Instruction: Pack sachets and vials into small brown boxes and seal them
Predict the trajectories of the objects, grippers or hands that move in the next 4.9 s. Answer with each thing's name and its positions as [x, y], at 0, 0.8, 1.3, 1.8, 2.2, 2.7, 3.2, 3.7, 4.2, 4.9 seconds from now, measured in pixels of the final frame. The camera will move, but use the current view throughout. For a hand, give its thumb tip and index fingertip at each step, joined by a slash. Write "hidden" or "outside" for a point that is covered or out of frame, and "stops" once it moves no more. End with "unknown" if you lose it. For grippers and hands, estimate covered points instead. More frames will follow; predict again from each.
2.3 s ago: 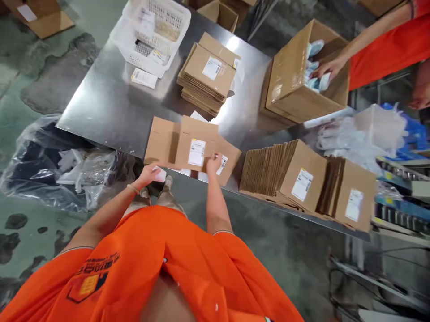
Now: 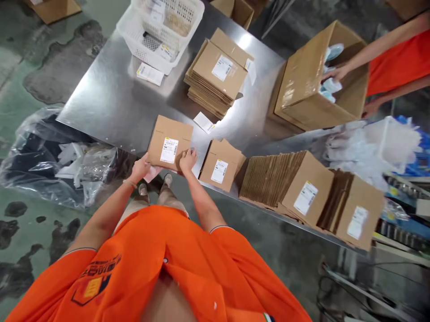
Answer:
flat brown box blank: [171, 143] [223, 165] [223, 165] [223, 165] [223, 165] [223, 165] hidden hidden hidden hidden
flat brown box blank: hidden [169, 143] [169, 143] [169, 143] [169, 143] [170, 145] [224, 166] stops
strip of shipping labels: [153, 173] [151, 180] [157, 185] [164, 178] [153, 183] [156, 175] [170, 184] [151, 181] [163, 188] [168, 184]
left hand: [151, 166]/[151, 156] [151, 170]/[148, 165] [160, 182]/[157, 175] [169, 182]/[165, 180] [152, 183]/[150, 187] [148, 168]/[150, 157] [162, 184]/[162, 177] [148, 171]/[143, 168] [165, 185]/[161, 178] [171, 178]/[166, 171]
right hand: [184, 152]/[188, 147] [152, 187]/[155, 186] [156, 176]/[157, 176] [174, 147]/[173, 148] [162, 146]/[169, 135] [184, 155]/[187, 150] [220, 171]/[227, 168] [157, 186]/[160, 186] [163, 179]/[164, 178] [167, 174]/[169, 174]

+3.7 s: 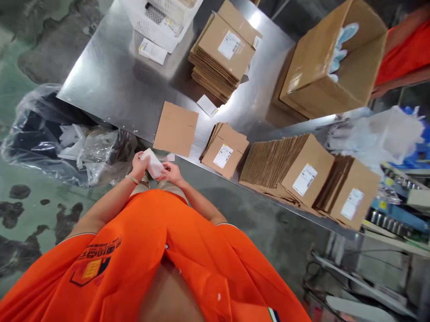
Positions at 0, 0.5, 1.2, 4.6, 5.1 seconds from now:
small stack of labelled flat boxes: [224, 151] [224, 151] [224, 151] [192, 129] [178, 137]
strip of shipping labels: [154, 164] [166, 170] [170, 166] hidden hidden
left hand: [151, 154]/[145, 152] [168, 166]/[164, 161] [174, 160]/[168, 155] [188, 134]/[179, 126] [177, 138]/[164, 131]
right hand: [159, 168]/[162, 169] [165, 162]/[167, 161] [169, 157]/[171, 158] [203, 138]/[205, 137] [211, 112]/[213, 110]

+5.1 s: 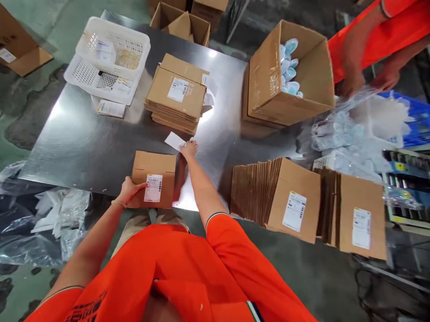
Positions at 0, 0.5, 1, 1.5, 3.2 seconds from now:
small stack of labelled flat boxes: [153, 180] [148, 189] [148, 189] [148, 189] [152, 178]
loose white label slip: [176, 141] [156, 171] [144, 178] [141, 178] [174, 175]
right hand: [181, 146]/[183, 144] [165, 163]/[169, 161] [163, 169]/[164, 171] unknown

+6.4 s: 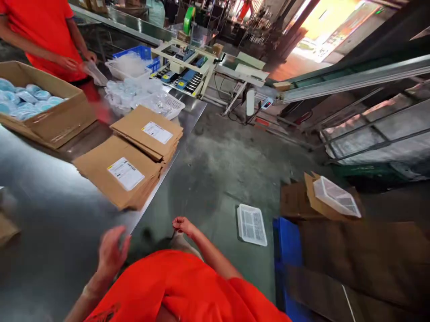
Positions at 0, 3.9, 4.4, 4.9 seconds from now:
small brown packing box: [149, 130] [170, 129] [205, 87] [204, 103]
left hand: [135, 203]/[135, 190] [194, 118]/[184, 133] [207, 92]/[200, 93] [202, 98]/[206, 103]
right hand: [168, 224]/[175, 224] [177, 107]/[176, 109] [204, 82]/[202, 87] [203, 97]/[199, 99]

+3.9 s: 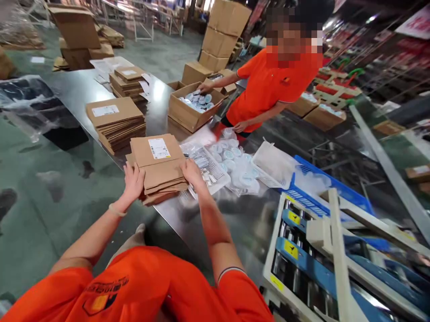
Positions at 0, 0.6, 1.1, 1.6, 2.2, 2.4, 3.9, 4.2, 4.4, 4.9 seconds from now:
small brown packing box: [159, 159] [244, 247] [220, 250] [221, 268] [232, 259] [231, 262] [223, 226] [225, 227] [226, 226] [220, 236]
plastic-wrapped round container: hidden hidden hidden hidden hidden hidden [237, 182] [229, 191] [227, 196] [220, 219]
left hand: [146, 167]/[139, 161] [223, 239]/[221, 225] [222, 239]/[210, 245] [234, 242]/[230, 246] unknown
right hand: [178, 163]/[180, 165] [263, 253]/[255, 250] [243, 261]/[235, 247] [223, 293]/[219, 291] [226, 269]/[219, 264] [243, 268]/[235, 271] [237, 183]/[243, 179] [228, 193]/[233, 187] [228, 199]/[231, 191] [223, 239]/[223, 226]

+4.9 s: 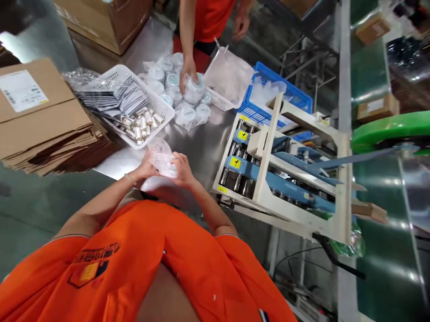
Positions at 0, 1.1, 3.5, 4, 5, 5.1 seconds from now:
small brown packing box: [163, 174] [161, 169] [163, 162] [167, 163] [213, 146] [223, 141]
left hand: [167, 171]/[163, 154] [168, 175]/[169, 170] [165, 163]/[161, 161] [165, 162]/[160, 157] [213, 152]/[205, 139] [222, 147]/[214, 134]
right hand: [167, 175]/[167, 164] [135, 128]/[136, 128] [169, 156]/[169, 156] [175, 157]/[173, 157] [204, 172]/[210, 169] [201, 176]/[205, 174]

